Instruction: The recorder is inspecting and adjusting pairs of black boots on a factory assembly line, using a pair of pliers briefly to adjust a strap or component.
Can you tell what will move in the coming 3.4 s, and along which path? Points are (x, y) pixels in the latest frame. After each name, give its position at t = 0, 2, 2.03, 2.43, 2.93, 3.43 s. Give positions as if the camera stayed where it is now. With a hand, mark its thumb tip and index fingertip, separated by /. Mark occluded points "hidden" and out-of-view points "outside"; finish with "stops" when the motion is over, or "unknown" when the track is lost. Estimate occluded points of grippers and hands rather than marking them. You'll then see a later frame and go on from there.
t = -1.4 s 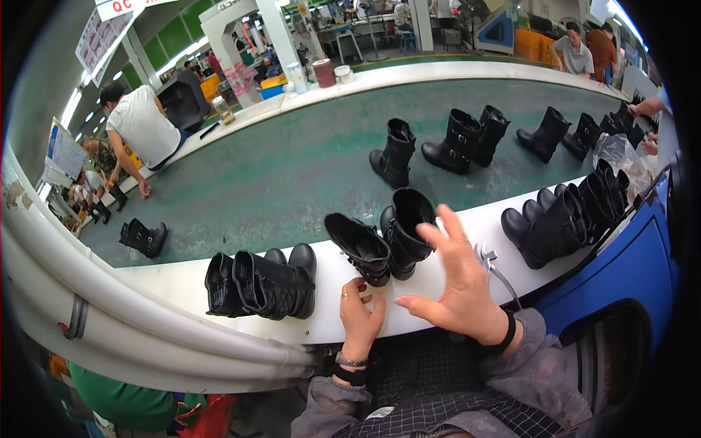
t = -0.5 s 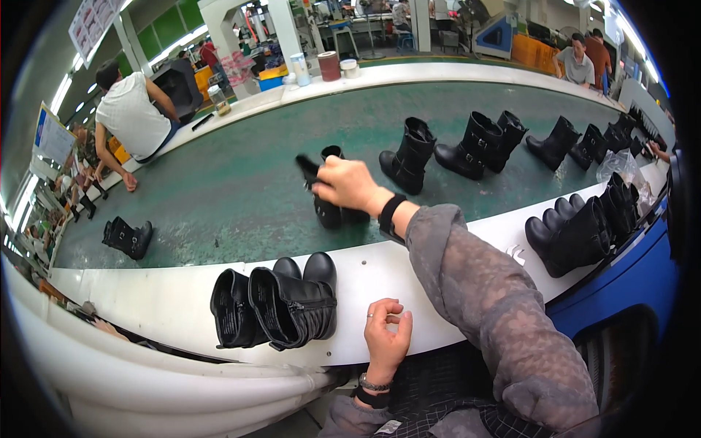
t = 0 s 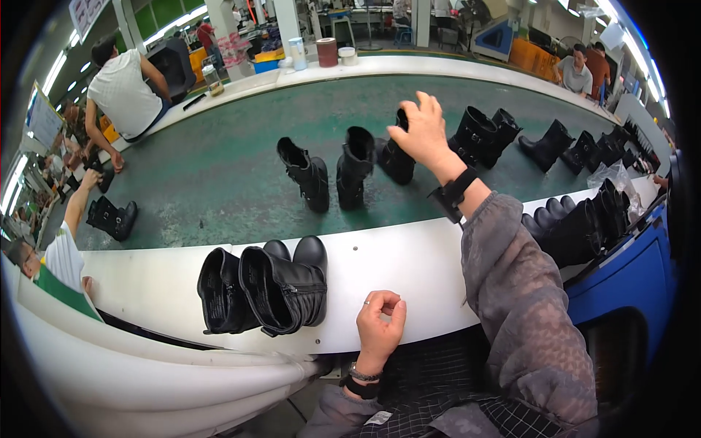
black buckled boot: (396, 153) (460, 266) (461, 265) (484, 270) (491, 280) (493, 283)
black buckled boot: (285, 288) (294, 290) (292, 288) (290, 279) (413, 305) (418, 303)
left hand: (402, 301)/(396, 301) (326, 318)/(281, 314) (325, 315)/(280, 310) (327, 290)/(285, 285) (412, 306)/(407, 293) (417, 308)/(411, 293)
right hand: (393, 128)/(404, 105) (444, 316)/(449, 275) (447, 311)/(452, 274) (482, 283)/(470, 271) (484, 293)/(469, 290) (486, 301)/(472, 294)

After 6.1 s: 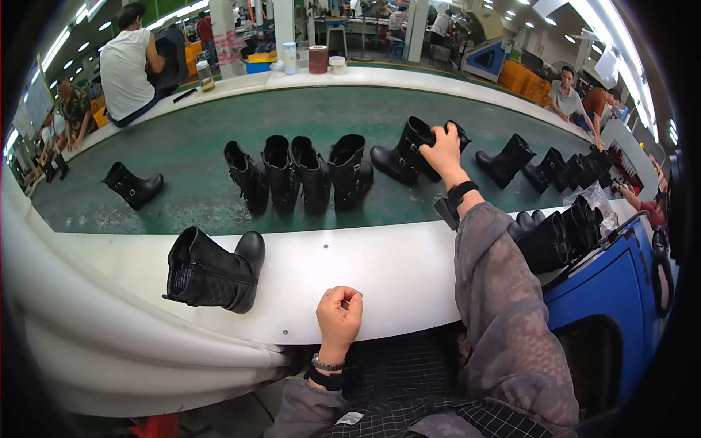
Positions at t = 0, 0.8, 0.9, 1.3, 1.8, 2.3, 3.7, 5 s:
black buckled boot: (406, 153) (406, 260) (399, 259) (368, 235) (348, 297) (335, 304) (317, 280) (335, 277)
black buckled boot: (459, 137) (459, 137) (459, 137) (459, 137) (459, 137) (459, 137) (429, 163) (521, 330)
left hand: (356, 295)/(357, 296) (423, 305)/(389, 260) (428, 306)/(389, 261) (407, 294)/(379, 260) (374, 351)/(355, 297) (326, 310)/(335, 296) (342, 299)/(326, 287) (423, 316)/(419, 280)
right hand: (423, 146)/(433, 129) (444, 193)/(437, 188) (448, 195)/(432, 183) (410, 296)/(403, 288) (406, 306)/(404, 293) (411, 302)/(407, 294) (439, 146)/(436, 151) (443, 358)/(459, 334)

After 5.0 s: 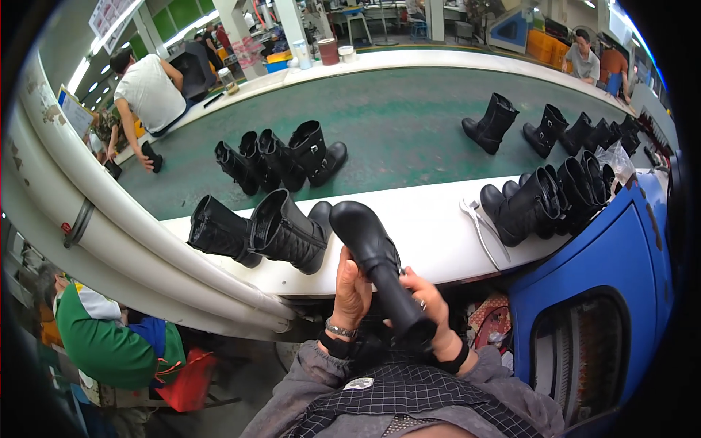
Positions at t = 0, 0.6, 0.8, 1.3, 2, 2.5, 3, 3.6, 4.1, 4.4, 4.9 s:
black buckled boot: (290, 231) (290, 231) (291, 231) (325, 247) (342, 247) (346, 262) (368, 221) (374, 224) (375, 158) (378, 149) (341, 143)
black buckled boot: (380, 268) (430, 240) (435, 237) (435, 238) (429, 240) (441, 247) (411, 229) (405, 201) (414, 173) (419, 165) (377, 161)
left hand: (348, 262)/(366, 236) (332, 281)/(305, 269) (300, 260)/(265, 255) (331, 254)/(335, 244) (354, 259)/(359, 248) (376, 273)/(359, 254) (393, 262)/(374, 242) (384, 254)/(371, 234) (381, 257)/(378, 252) stops
right hand: (392, 314)/(403, 290) (424, 261)/(432, 239) (435, 249)/(437, 231) (439, 251)/(427, 242) (434, 260)/(419, 245) (426, 273)/(426, 251) (406, 276)/(422, 231) (399, 256)/(384, 212) (368, 122)/(394, 119) (383, 106)/(405, 116) (326, 134)/(339, 128)

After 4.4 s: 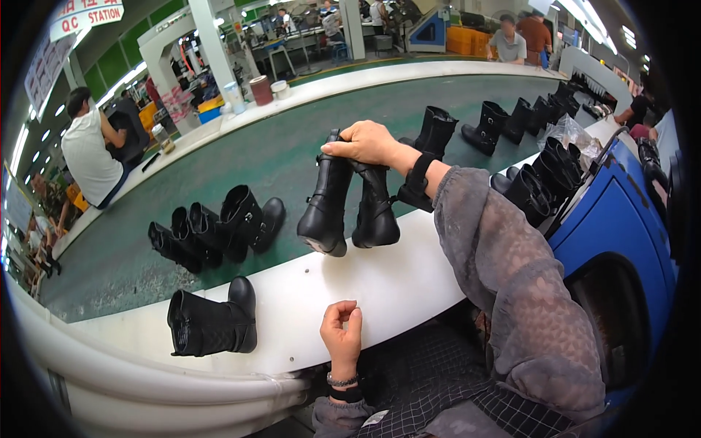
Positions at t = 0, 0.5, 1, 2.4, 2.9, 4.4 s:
black buckled boot: (326, 197) (289, 194) (271, 215) stops
black buckled boot: (373, 204) (330, 205) (314, 202) stops
black buckled boot: (433, 132) (433, 132) (433, 132) (395, 327) (371, 340) (391, 243)
left hand: (356, 309)/(353, 305) (355, 312)/(353, 308) (356, 310)/(357, 307) (367, 326)/(362, 292) (331, 314)/(368, 296) (383, 291)/(384, 284)
right hand: (323, 150)/(349, 154) (268, 191)/(280, 181) (401, 123)/(405, 104) (427, 347)/(421, 323) (411, 355)/(409, 322) (429, 304)/(416, 273)

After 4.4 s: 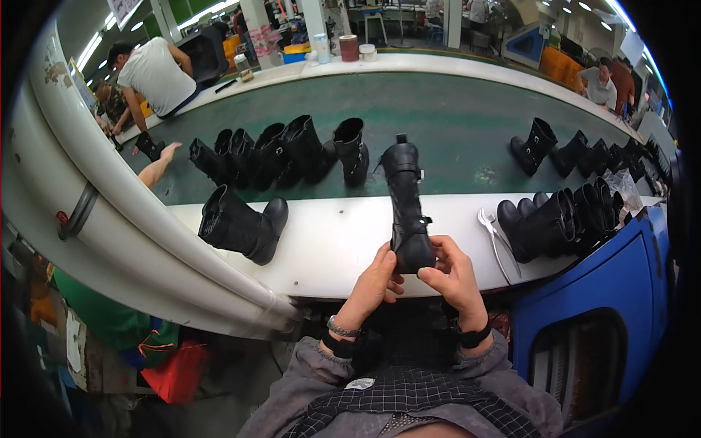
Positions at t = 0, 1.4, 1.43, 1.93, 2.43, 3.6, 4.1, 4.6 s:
black buckled boot: (407, 208) (426, 218) (430, 218) (437, 247) (410, 256) (412, 269) (472, 283) (466, 275)
metal pliers: (494, 238) (494, 238) (494, 238) (494, 238) (491, 234) (477, 282) (467, 290) (455, 285)
left hand: (384, 249)/(392, 248) (375, 268)/(389, 265) (377, 269)/(389, 265) (383, 293)/(373, 263) (401, 283)/(374, 243) (416, 295)/(380, 244) (403, 265)/(393, 229) (402, 243)/(392, 243)
right hand: (417, 273)/(419, 243) (385, 291)/(413, 241) (387, 291)/(415, 242) (419, 286)/(410, 253) (487, 272)/(502, 248) (483, 305)/(485, 285) (475, 325)/(478, 296) (465, 321)/(466, 291)

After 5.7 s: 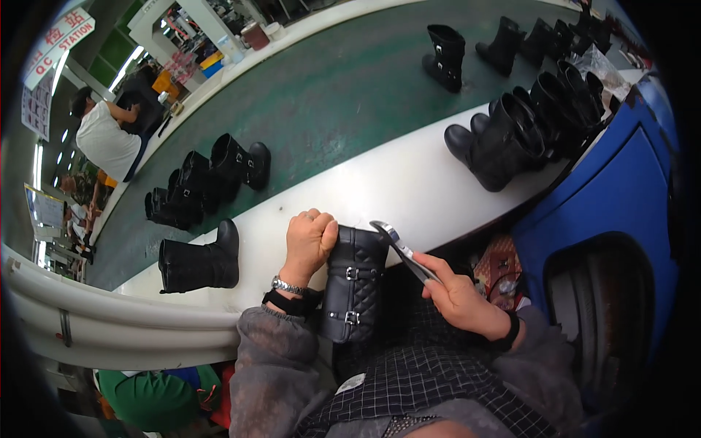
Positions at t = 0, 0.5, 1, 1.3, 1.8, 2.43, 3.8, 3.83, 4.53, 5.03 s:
metal pliers: (403, 252) (398, 238) (432, 211) (420, 216) (425, 217) (412, 235) (427, 230) (414, 244) (423, 221) (440, 206)
right hand: (432, 284)/(418, 251) (436, 273)/(419, 235) (443, 271)/(430, 233) (448, 261)/(436, 224) (443, 264)/(437, 225) (437, 264)/(423, 231) (444, 265)/(436, 230) (436, 270)/(426, 238) (443, 260)/(431, 234) (456, 232)/(454, 213)

